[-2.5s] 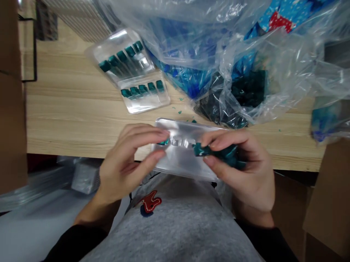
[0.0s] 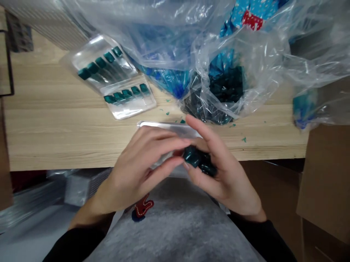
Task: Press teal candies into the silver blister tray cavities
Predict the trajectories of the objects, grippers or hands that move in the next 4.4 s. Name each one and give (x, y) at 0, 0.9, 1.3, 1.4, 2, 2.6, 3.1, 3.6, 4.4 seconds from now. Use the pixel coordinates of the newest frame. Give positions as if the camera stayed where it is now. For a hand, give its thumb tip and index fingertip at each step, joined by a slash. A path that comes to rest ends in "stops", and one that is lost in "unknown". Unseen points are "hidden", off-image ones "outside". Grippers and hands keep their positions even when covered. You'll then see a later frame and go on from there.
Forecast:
handful of teal candies: (201, 160) (203, 174) (220, 162) (205, 160) (203, 149) (200, 144) (206, 159) (210, 170) hidden
teal candy: (191, 155) (181, 154) (162, 153) (165, 157) (174, 144) stops
teal candy: hidden hidden hidden hidden hidden hidden hidden (197, 167) (195, 146)
left hand: (175, 156)/(191, 144) (173, 152)/(166, 157) (151, 148)/(141, 153) (158, 155)/(150, 162) (149, 144)/(152, 131) (149, 145)/(156, 136) (180, 150)/(188, 152) (193, 169)/(192, 164) (154, 146)/(157, 134)
right hand: (184, 165)/(184, 114) (177, 165)/(161, 157) (186, 161)/(172, 143) (176, 162)/(165, 144) (179, 151)/(174, 145) (174, 148)/(167, 123) (183, 163)/(174, 111) (188, 173)/(179, 157) (198, 154)/(192, 145)

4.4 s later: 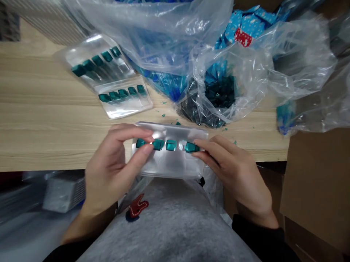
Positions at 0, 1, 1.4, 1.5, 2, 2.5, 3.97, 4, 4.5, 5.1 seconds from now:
clear silvery blister tray: (171, 151) (171, 151) (171, 151) (171, 151) (171, 151) (169, 151) (170, 156) (169, 155) (170, 153) (135, 122)
handful of teal candies: hidden (206, 134) (232, 150) (230, 156) (225, 161) (223, 160) (230, 175) (228, 174) (229, 176) (273, 145)
teal candy: (141, 143) (141, 143) (141, 143) (141, 143) (141, 143) (142, 143) (140, 141) (140, 141) (120, 131) (84, 113)
teal candy: (158, 145) (158, 145) (158, 145) (158, 145) (158, 145) (157, 144) (156, 143) (156, 143) (158, 142) (112, 112)
teal candy: (171, 146) hidden hidden hidden hidden (170, 145) (172, 146) (172, 146) (170, 144) (134, 112)
teal candy: hidden (207, 157) (190, 146) (192, 149) (196, 152) (184, 147) (184, 146) (183, 146) (184, 145) (160, 113)
teal candy: (191, 147) hidden hidden hidden hidden (198, 150) (199, 147) (198, 147) (198, 147) (181, 111)
left hand: (153, 145)/(157, 134) (208, 166)/(212, 156) (184, 152)/(190, 141) (185, 154)/(191, 141) (182, 164)/(194, 161) (161, 171)/(158, 175) (145, 192)/(162, 192) (145, 191)/(163, 191) (157, 188)/(161, 146) (97, 154)/(117, 142)
right hand: (194, 155)/(188, 146) (231, 99)/(198, 112) (214, 133)/(207, 134) (200, 149)/(199, 144) (196, 162)/(193, 146) (201, 156)/(194, 147) (212, 176)/(201, 164) (208, 176)/(198, 166) (208, 184)/(206, 183) (287, 118)/(263, 139)

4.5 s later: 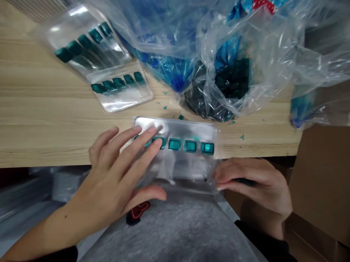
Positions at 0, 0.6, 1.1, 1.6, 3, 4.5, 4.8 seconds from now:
clear silvery blister tray: (174, 155) (130, 120) (122, 84) (116, 85) stops
handful of teal candies: (244, 182) (311, 149) (260, 134) (211, 140) (220, 159) hidden (247, 160)
teal candy: (110, 130) (59, 111) (94, 81) (93, 85) stops
teal candy: (160, 143) (97, 108) (105, 79) (105, 81) stops
teal candy: (174, 144) (133, 108) (119, 77) (115, 78) stops
teal candy: (190, 146) (161, 107) (129, 74) stops
teal candy: (207, 148) (187, 105) (138, 70) stops
teal candy: hidden hidden hidden hidden (191, 154) (202, 146) (211, 152)
left hand: (161, 191)/(163, 146) (89, 159)/(109, 147) (115, 100)/(124, 95) (120, 114)/(127, 103) (181, 153)/(201, 146) (151, 146)/(167, 135) (158, 150)/(172, 143)
right hand: (218, 189)/(216, 188) (340, 113)/(295, 141) (267, 121)/(262, 103) (212, 126)/(201, 115) (191, 153)/(190, 157) (203, 152)/(197, 144) (236, 163)/(221, 148)

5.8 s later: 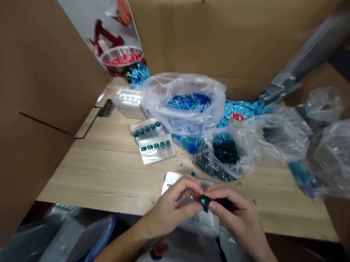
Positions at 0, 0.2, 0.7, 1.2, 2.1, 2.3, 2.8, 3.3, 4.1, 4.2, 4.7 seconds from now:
handful of teal candies: (224, 205) (222, 203) (222, 209) hidden hidden (213, 201) (210, 206) hidden hidden hidden hidden
teal candy: (205, 202) (202, 200) (199, 197) (199, 209) (197, 195) stops
teal candy: hidden hidden hidden hidden hidden hidden (192, 198) (186, 195) hidden hidden hidden
teal candy: hidden hidden hidden hidden hidden hidden hidden hidden (202, 195) (199, 195) (194, 193)
left hand: (201, 206)/(200, 196) (205, 209)/(198, 195) (198, 203)/(201, 198) (198, 204)/(199, 199) (166, 184)/(172, 180) (177, 194)/(184, 190) (191, 201)/(195, 195) (185, 191)/(181, 191) (195, 199)/(200, 195) (194, 199)/(196, 198) (189, 199)/(193, 195)
right hand: (203, 200)/(204, 198) (204, 200)/(203, 201) (203, 202)/(201, 201) (202, 218)/(194, 207) (193, 203)/(193, 191) (213, 187)/(195, 171) (197, 203)/(189, 181) (211, 190)/(206, 184) (201, 199)/(201, 169) (199, 200)/(198, 173) (193, 201)/(194, 187)

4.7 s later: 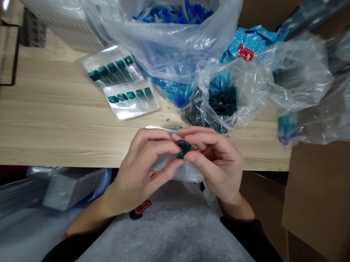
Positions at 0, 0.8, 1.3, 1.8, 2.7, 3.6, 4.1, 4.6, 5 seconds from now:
teal candy: (183, 148) (179, 153) (168, 151) (170, 144) (162, 146) stops
teal candy: hidden hidden hidden hidden hidden (200, 131) (177, 134) (159, 135) (144, 135)
handful of teal candies: hidden hidden hidden hidden hidden (217, 126) (197, 136) (191, 138) (185, 140)
left hand: (176, 154)/(181, 151) (170, 159)/(166, 157) (162, 157)/(154, 157) (114, 140)/(116, 134) (110, 131)/(116, 124) (183, 136)/(192, 116) (172, 141)/(179, 121) (160, 145)/(161, 120) (145, 137)/(153, 129)
right hand: (181, 158)/(182, 140) (179, 162)/(172, 148) (170, 160)/(158, 144) (169, 149)/(156, 138) (210, 110)/(204, 107) (208, 133)/(209, 115) (178, 143)/(181, 135) (170, 152)/(157, 147) (179, 148)/(180, 128)

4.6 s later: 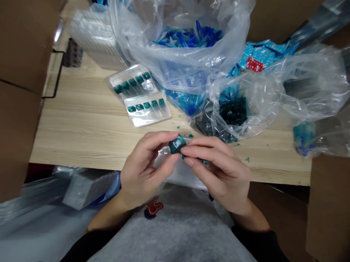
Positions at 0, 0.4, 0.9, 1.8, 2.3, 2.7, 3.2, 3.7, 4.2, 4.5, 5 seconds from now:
clear silvery blister tray: (182, 164) (182, 164) (182, 164) (182, 164) (183, 160) (185, 162) (189, 167) (159, 127) (144, 107) (146, 105) (157, 110)
teal candy: (211, 160) (211, 160) (211, 160) (211, 160) (209, 159) (211, 160) (217, 163) (178, 119) (159, 98) (159, 98) (170, 100)
teal candy: (199, 158) (199, 158) (199, 158) (199, 158) (197, 157) (199, 158) (202, 159) (169, 121) (152, 101) (152, 101) (163, 104)
teal candy: (187, 156) (187, 156) (187, 156) (187, 156) (184, 155) (185, 155) (188, 156) (160, 121) (144, 102) (145, 103) (157, 106)
teal candy: (174, 153) (174, 153) (174, 153) (174, 153) (173, 152) (174, 153) (176, 154) (150, 121) (136, 104) (137, 106) (150, 109)
teal candy: (177, 144) (163, 144) (170, 151) (164, 150) (163, 151) (164, 152) (166, 154) (140, 121) (128, 106) (129, 108) (142, 111)
handful of teal candies: (205, 148) (200, 149) (192, 159) (225, 139) (231, 139) (234, 140) (245, 156) (241, 146) (216, 125) (214, 127) (211, 146)
left hand: (177, 153)/(180, 132) (167, 146)/(171, 139) (166, 150)/(169, 146) (163, 155)/(170, 145) (173, 178)/(176, 187) unknown
right hand: (185, 159)/(176, 155) (194, 156)/(196, 139) (174, 166)/(168, 157) (220, 137)/(218, 133) (199, 143)/(197, 145) (224, 129)/(223, 135) (221, 148)/(222, 149) (245, 134)/(242, 140) (216, 125)/(216, 115) (215, 125)/(211, 117) (203, 146)/(207, 140)

